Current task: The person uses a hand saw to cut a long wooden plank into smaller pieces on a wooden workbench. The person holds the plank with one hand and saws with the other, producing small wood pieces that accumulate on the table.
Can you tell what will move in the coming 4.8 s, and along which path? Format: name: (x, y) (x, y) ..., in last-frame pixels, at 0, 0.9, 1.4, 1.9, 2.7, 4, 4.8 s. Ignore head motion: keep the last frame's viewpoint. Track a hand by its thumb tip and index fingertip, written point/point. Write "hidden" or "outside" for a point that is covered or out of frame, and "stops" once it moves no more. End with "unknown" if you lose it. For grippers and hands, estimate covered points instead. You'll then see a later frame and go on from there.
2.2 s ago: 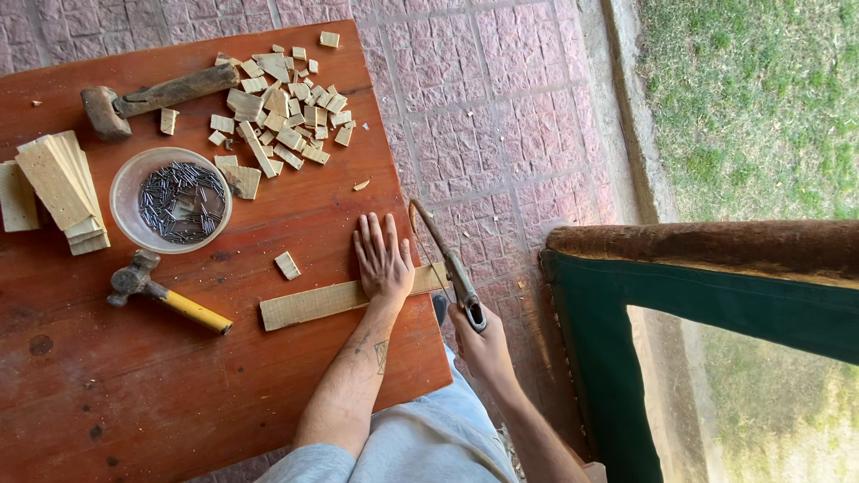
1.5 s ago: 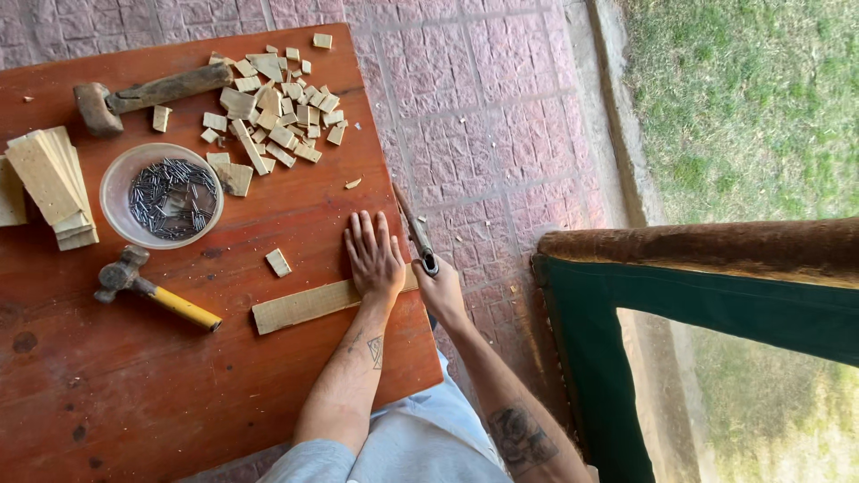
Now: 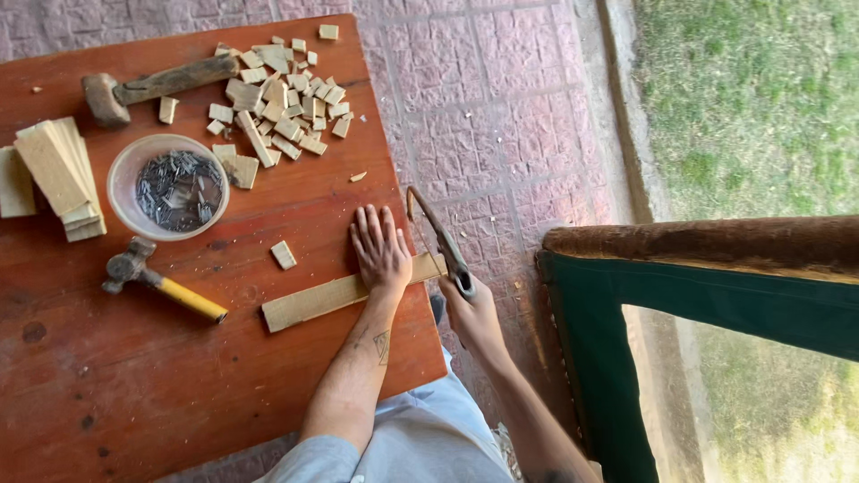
hacksaw with grey metal handle: (443, 244) (433, 225) (438, 227) (465, 248) (440, 225) (476, 284) (456, 311)
right hand: (446, 283)/(452, 302) (434, 248)/(435, 263) (434, 250)/(440, 262) (469, 273)/(478, 300) (438, 242)/(442, 258) (481, 347)/(485, 356) (461, 385)/(478, 406)

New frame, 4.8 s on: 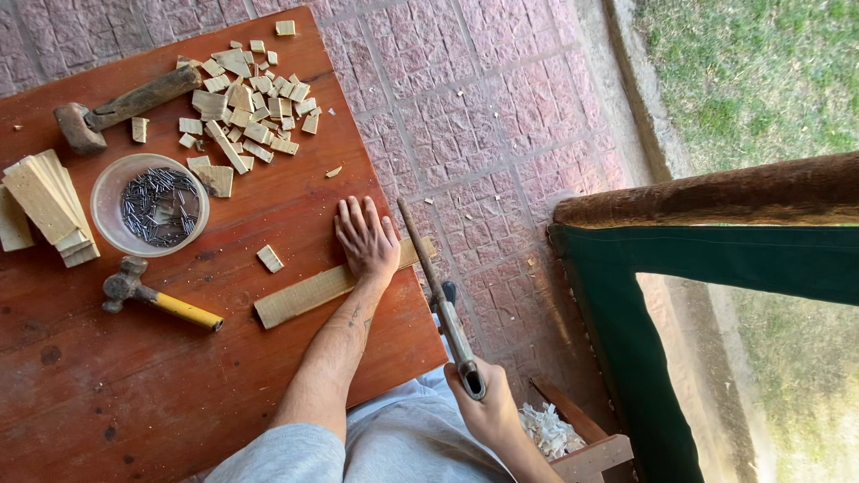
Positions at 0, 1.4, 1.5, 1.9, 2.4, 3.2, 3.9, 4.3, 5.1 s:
hacksaw with grey metal handle: (439, 298) (413, 233) (418, 246) (418, 217) (408, 217) (402, 228) (437, 308) (447, 316) (445, 298)
right hand: (449, 372)/(468, 392) (413, 283)/(421, 287) (414, 306)/(426, 308) (423, 260)/(430, 266) (408, 263)/(416, 267) (394, 294)/(408, 303) (446, 382)/(446, 371) (451, 407)/(470, 405) (463, 369)/(468, 383)

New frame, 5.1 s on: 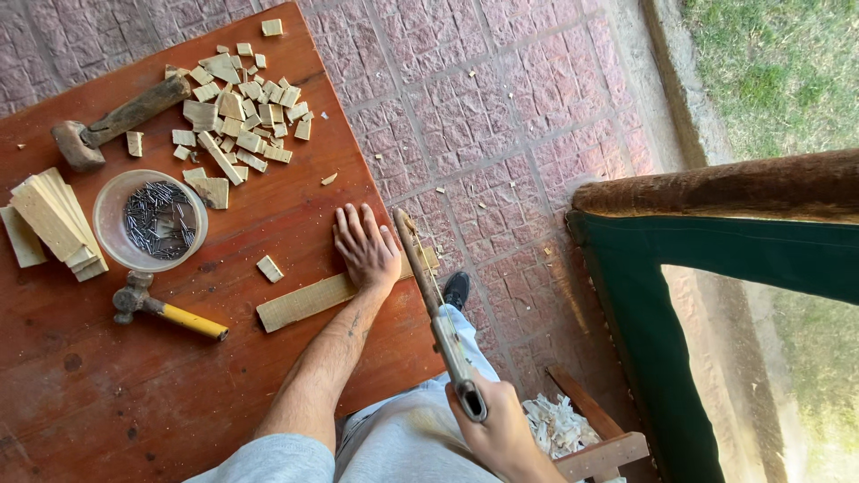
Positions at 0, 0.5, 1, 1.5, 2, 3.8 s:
hacksaw with grey metal handle: (439, 314) (446, 323) (446, 330) (449, 332) (443, 331) hidden
right hand: (456, 389)/(461, 403) (459, 405)/(474, 420) (465, 418)/(469, 427) (464, 415)/(484, 432) (457, 415)/(477, 428) unknown

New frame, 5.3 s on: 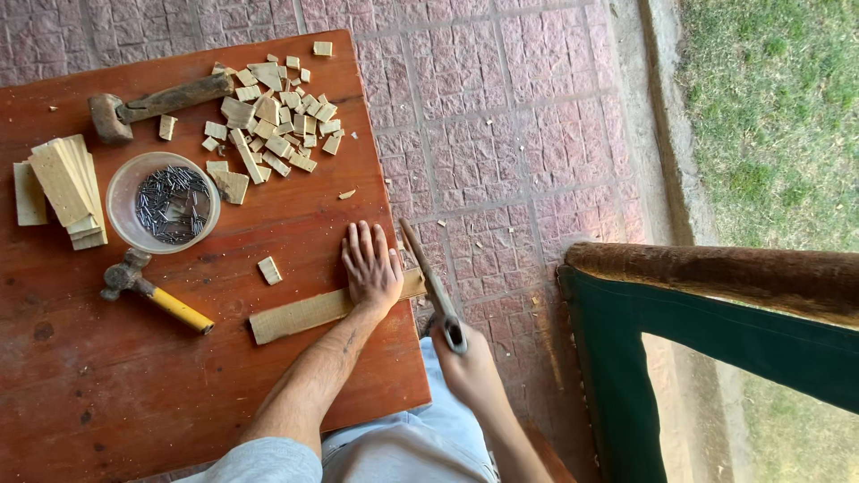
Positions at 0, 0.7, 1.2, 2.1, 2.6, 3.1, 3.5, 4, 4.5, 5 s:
hacksaw with grey metal handle: (434, 286) (419, 250) (415, 317) (436, 356) (441, 356) (432, 336) (428, 310) (459, 346) (445, 347) (446, 357)
right hand: (428, 329)/(445, 350) (412, 285)/(421, 302) (402, 385)/(419, 403) (435, 443)/(449, 462) (442, 437)/(456, 462) (434, 411)/(460, 438) (422, 373)/(454, 401) (471, 420)/(495, 445) (463, 426)/(471, 446) (460, 438)/(461, 452)

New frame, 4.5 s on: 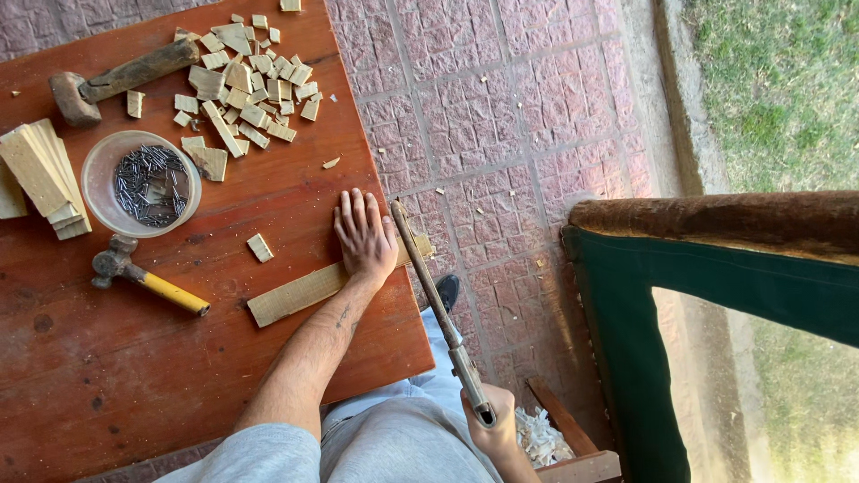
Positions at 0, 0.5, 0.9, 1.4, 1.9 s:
hacksaw with grey metal handle: (443, 315) (445, 325) (430, 307) (435, 301) (429, 266)
right hand: (464, 392)/(474, 411) (462, 404)/(464, 418) (445, 382)/(455, 403) (430, 366)/(449, 388) (423, 306)/(438, 316)

